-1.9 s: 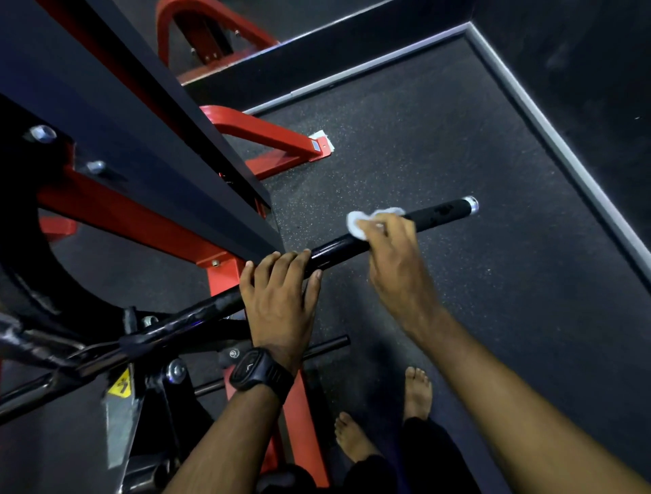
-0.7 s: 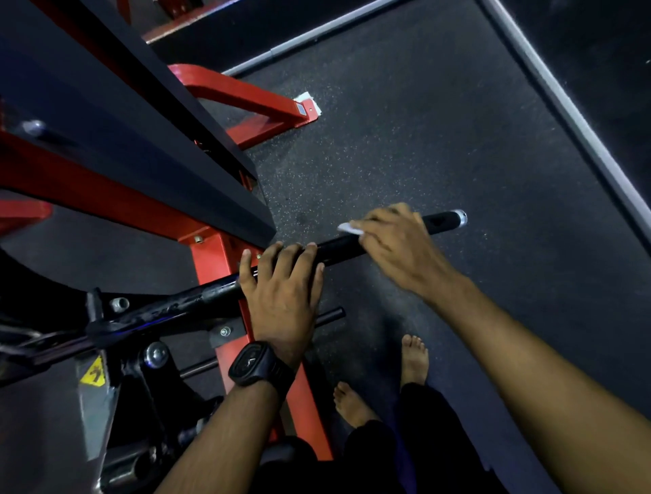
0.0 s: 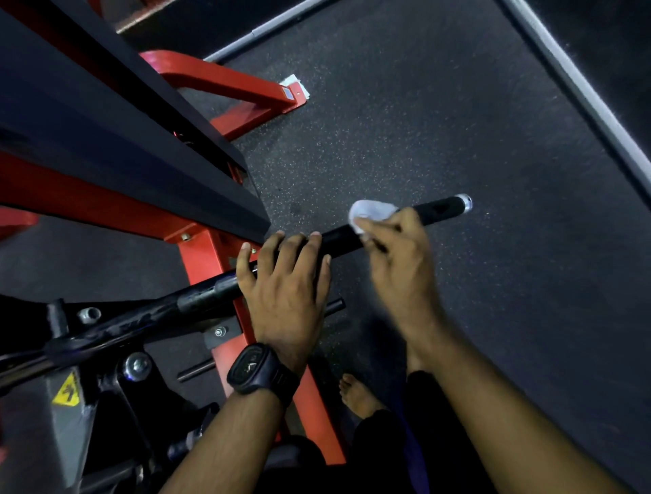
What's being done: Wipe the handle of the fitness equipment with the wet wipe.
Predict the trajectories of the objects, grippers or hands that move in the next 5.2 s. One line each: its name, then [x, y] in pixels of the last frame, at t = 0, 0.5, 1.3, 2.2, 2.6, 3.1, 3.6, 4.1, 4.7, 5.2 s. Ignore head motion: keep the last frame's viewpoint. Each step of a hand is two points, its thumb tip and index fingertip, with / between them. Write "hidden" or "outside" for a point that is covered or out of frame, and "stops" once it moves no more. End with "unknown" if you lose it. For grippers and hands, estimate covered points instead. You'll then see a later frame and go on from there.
white wet wipe: [370, 213] [373, 241] [388, 190] [353, 206] [396, 198] [413, 228] [410, 234] [421, 226] [383, 202] [403, 202]
long black cable machine handle bar: [69, 350] [71, 350] [72, 349] [73, 349] [74, 349] [76, 349] [79, 348] [84, 346] [71, 350] [70, 352]
left hand: [319, 257]/[309, 237] [328, 251]/[314, 230] [337, 233]/[325, 216] [347, 242]/[336, 229] [351, 246]/[342, 232] [357, 248]/[348, 234] [355, 242]/[346, 227] [358, 235]/[348, 221] [361, 237]/[351, 225] [359, 239]/[348, 227]
right hand: [369, 235]/[363, 213] [366, 236]/[366, 235] [385, 207]/[375, 189] [390, 231]/[362, 218] [412, 223]/[391, 204] [396, 231]/[400, 212] [392, 235]/[395, 225] [411, 220]/[412, 217] [395, 220]/[383, 209] [403, 213]/[393, 210]

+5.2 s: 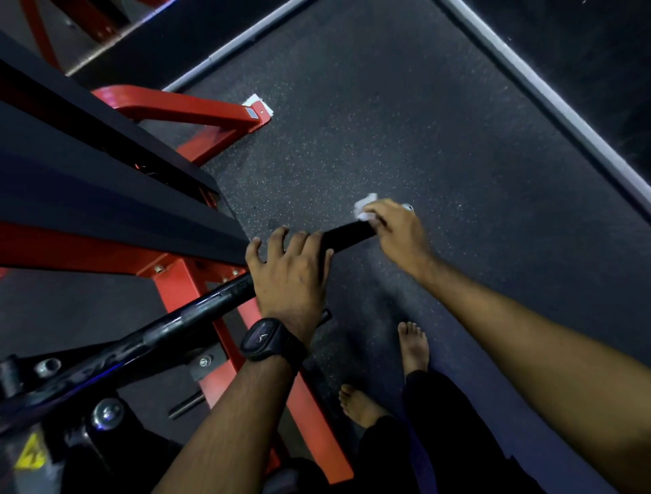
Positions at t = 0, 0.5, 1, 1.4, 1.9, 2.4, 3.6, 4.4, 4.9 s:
white wet wipe: [365, 207] [398, 201] [385, 219] [371, 209] [387, 221] [378, 219] [370, 221] [394, 233] [383, 225]
long black cable machine handle bar: [20, 412] [20, 410] [24, 409] [36, 401] [47, 402] [49, 394] [55, 395] [65, 394] [43, 400]
left hand: [323, 249]/[312, 239] [328, 247]/[318, 238] [331, 235]/[324, 225] [333, 212]/[329, 201] [337, 228]/[339, 212] [337, 219]/[338, 208] [341, 253]/[345, 235] [331, 265]/[340, 245] [338, 238]/[344, 211]
right hand: [366, 217]/[357, 216] [396, 210]/[386, 208] [382, 211]/[372, 224] [370, 203]/[362, 203] [387, 212]/[378, 213] [378, 208]/[360, 200] [359, 218]/[353, 231] [396, 232]/[392, 228] [363, 228]/[361, 215]

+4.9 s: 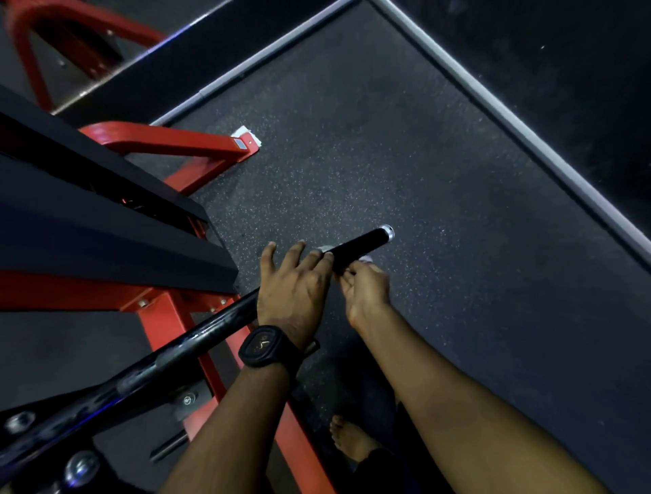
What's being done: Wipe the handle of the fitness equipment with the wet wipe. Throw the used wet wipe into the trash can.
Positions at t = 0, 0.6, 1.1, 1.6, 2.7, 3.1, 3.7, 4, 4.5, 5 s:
white wet wipe: [363, 261] [296, 246] hidden hidden hidden hidden hidden hidden hidden hidden
long black cable machine handle bar: [12, 458] outside outside outside hidden hidden hidden hidden hidden hidden
left hand: [319, 276]/[324, 250] [252, 273]/[245, 234] unknown
right hand: [344, 264]/[342, 251] [311, 244]/[286, 257] unknown

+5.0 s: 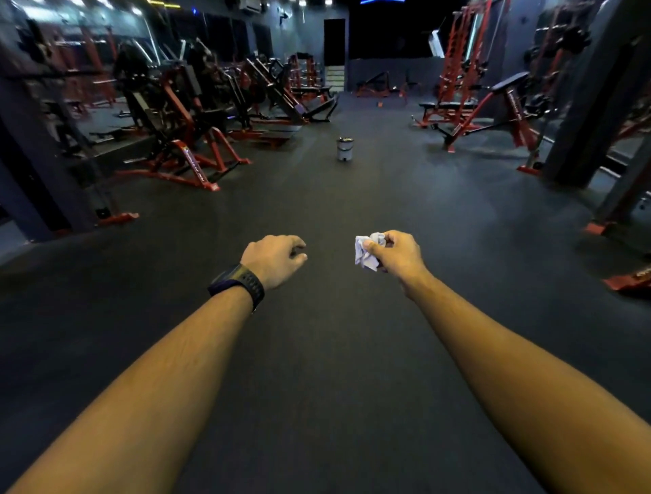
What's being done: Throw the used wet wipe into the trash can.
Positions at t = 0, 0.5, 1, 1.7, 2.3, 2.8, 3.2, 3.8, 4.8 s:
white wet wipe: [369, 252] [346, 159] [348, 122] [344, 105] [341, 99] [340, 96] [342, 94] [345, 97] [346, 103]
left hand: [306, 251]/[305, 244] [314, 152]/[313, 151] [326, 120]/[324, 120] [327, 104]/[326, 104] [328, 96]/[327, 96] [330, 92]/[330, 92] [334, 90]/[334, 90] [338, 93]/[338, 94] [340, 100]/[340, 102]
right hand: [363, 242]/[370, 249] [343, 151]/[347, 157] [347, 118]/[349, 123] [343, 101]/[344, 104] [340, 97]/[341, 96] [340, 96]/[340, 95] [342, 93]/[342, 93] [344, 96]/[345, 97] [345, 103]/[346, 103]

